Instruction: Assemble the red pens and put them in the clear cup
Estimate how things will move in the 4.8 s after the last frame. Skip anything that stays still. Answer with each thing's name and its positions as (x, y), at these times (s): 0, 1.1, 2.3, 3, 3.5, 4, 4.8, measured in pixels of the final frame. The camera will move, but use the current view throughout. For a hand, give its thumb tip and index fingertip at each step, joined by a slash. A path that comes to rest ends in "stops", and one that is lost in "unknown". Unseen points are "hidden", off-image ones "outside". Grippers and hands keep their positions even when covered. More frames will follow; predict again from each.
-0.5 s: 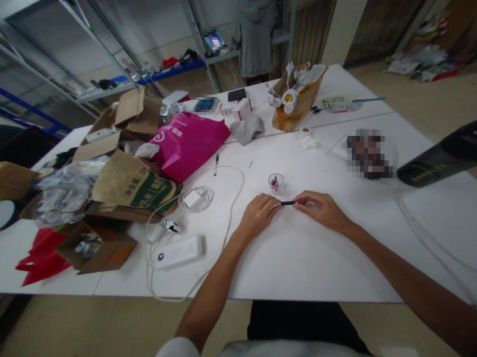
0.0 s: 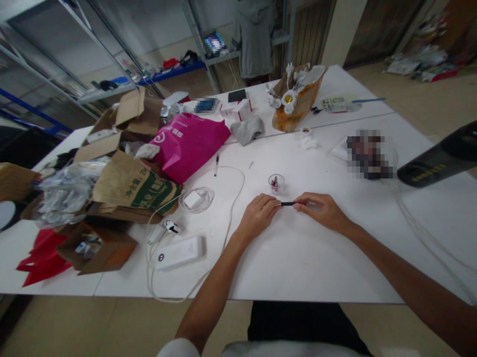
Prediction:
pen with black grip: (288, 204) (289, 203) (288, 202) (288, 203) (289, 201) (282, 198) (283, 170)
left hand: (281, 208)/(282, 206) (282, 208)/(282, 204) (281, 207)/(281, 204) (281, 207)/(281, 205) (281, 206)/(281, 203) (280, 206)/(279, 204) (269, 198)/(269, 194)
right hand: (294, 207)/(294, 206) (297, 203)/(299, 210) (298, 202)/(301, 209) (298, 202)/(301, 210) (300, 203)/(299, 202) (284, 197)/(285, 198) (285, 166)/(284, 168)

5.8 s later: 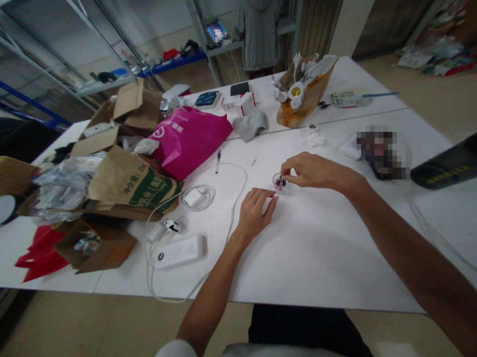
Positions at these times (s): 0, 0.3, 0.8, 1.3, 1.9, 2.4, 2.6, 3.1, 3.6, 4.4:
left hand: (276, 200)/(277, 197) (276, 200)/(277, 198) (277, 200)/(278, 198) (277, 201)/(279, 198) (275, 200)/(277, 197) (255, 185)/(253, 187) (253, 187)/(250, 186) (248, 193)/(245, 188) (248, 190)/(244, 188) (247, 187)/(244, 188)
right hand: (287, 177)/(285, 181) (287, 178)/(285, 182) (287, 178)/(284, 180) (288, 178)/(285, 181) (286, 174)/(286, 176) (314, 173)/(320, 171) (326, 179)/(331, 177) (334, 177)/(340, 174) (337, 172)/(341, 172) (336, 173)/(340, 174)

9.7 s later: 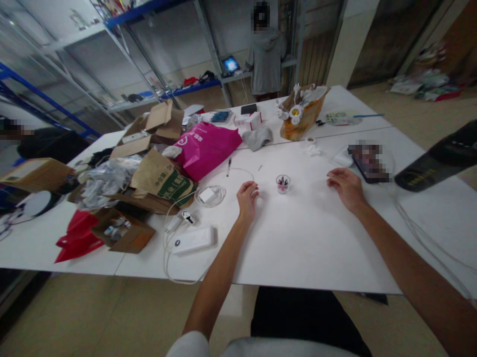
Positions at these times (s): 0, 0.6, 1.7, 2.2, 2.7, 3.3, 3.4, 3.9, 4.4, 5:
right hand: (327, 175)/(333, 174) (327, 174)/(332, 174) (371, 193)/(383, 179) (365, 188)/(378, 172) (359, 181)/(375, 175) (360, 183)/(374, 171) (360, 183)/(374, 171) (365, 189)/(375, 181) (364, 182)/(378, 169) (368, 187)/(384, 183)

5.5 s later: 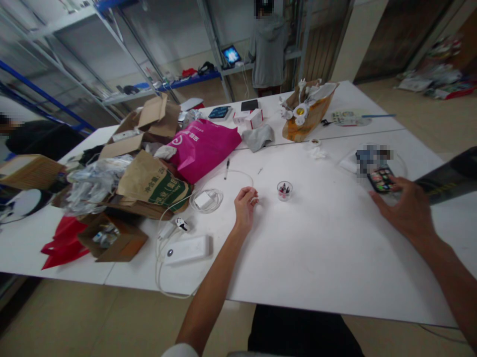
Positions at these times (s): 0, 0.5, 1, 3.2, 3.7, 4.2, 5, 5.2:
right hand: (370, 195)/(389, 179) (370, 193)/(391, 177) (356, 179)/(373, 160) unknown

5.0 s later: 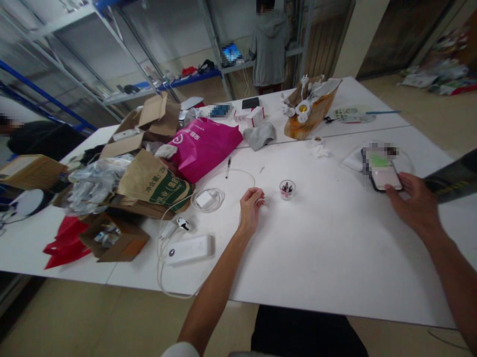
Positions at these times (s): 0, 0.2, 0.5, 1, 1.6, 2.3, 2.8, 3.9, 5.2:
right hand: (382, 188)/(397, 174) (384, 188)/(397, 174) (387, 188)/(398, 173) (387, 186)/(387, 180) (385, 187)/(393, 177) (375, 185)/(390, 173) (375, 186)/(389, 175) (394, 187)/(397, 175) (395, 187)/(397, 175)

